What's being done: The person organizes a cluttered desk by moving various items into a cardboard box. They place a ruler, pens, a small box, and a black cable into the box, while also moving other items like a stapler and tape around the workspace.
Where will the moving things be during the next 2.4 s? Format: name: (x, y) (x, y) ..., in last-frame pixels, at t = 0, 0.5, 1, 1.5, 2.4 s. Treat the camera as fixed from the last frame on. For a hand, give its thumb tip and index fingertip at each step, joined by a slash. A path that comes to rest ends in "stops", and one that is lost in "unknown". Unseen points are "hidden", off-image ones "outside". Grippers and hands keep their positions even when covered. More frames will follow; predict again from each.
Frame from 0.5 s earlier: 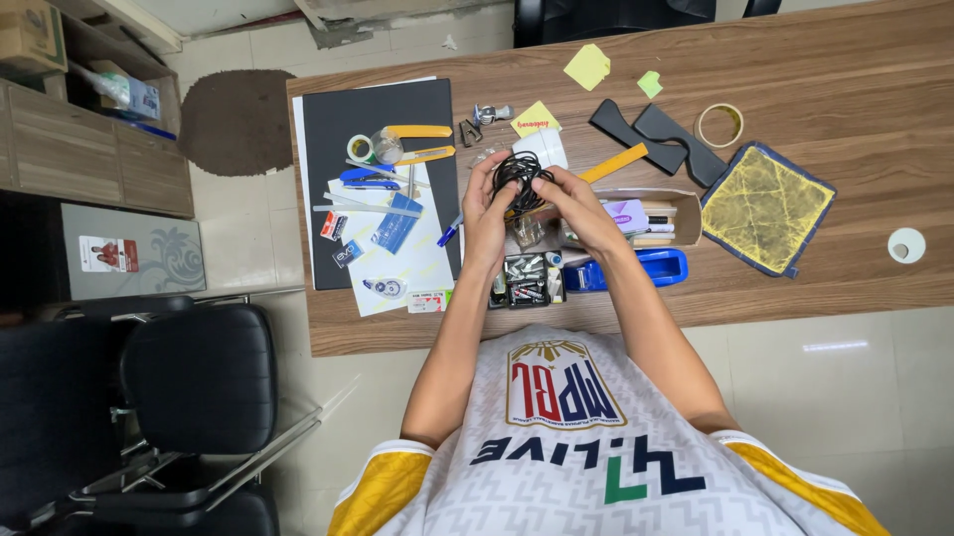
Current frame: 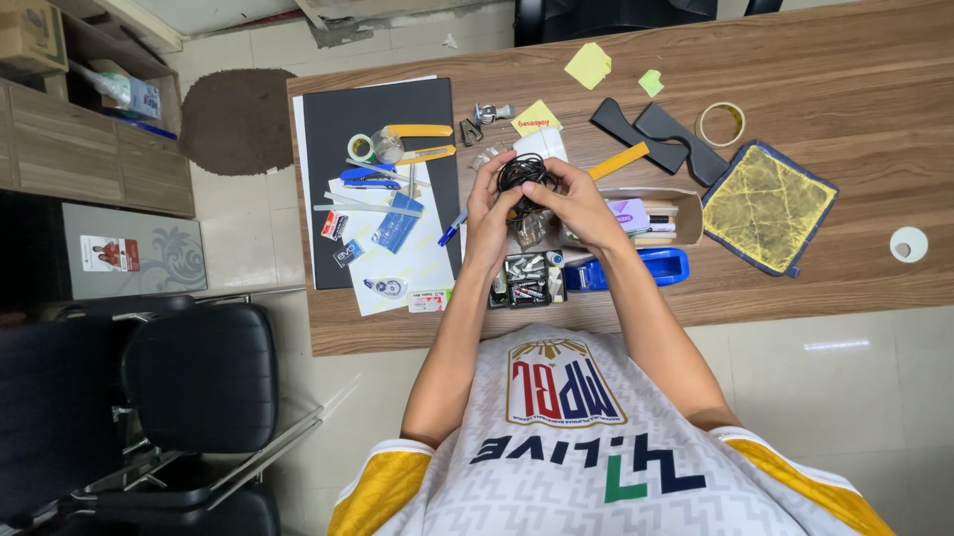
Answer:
coiled black cable: (526, 180) (539, 186) (550, 184) (552, 192) (561, 187)
left hand: (519, 188)/(513, 155) (514, 196)/(520, 149) (517, 194)/(521, 161) (507, 186)/(516, 177) (511, 208)/(531, 205)
right hand: (527, 188)/(521, 174) (554, 175)/(540, 167) (561, 173)/(551, 160) (557, 187)/(548, 175) (564, 174)/(557, 172)

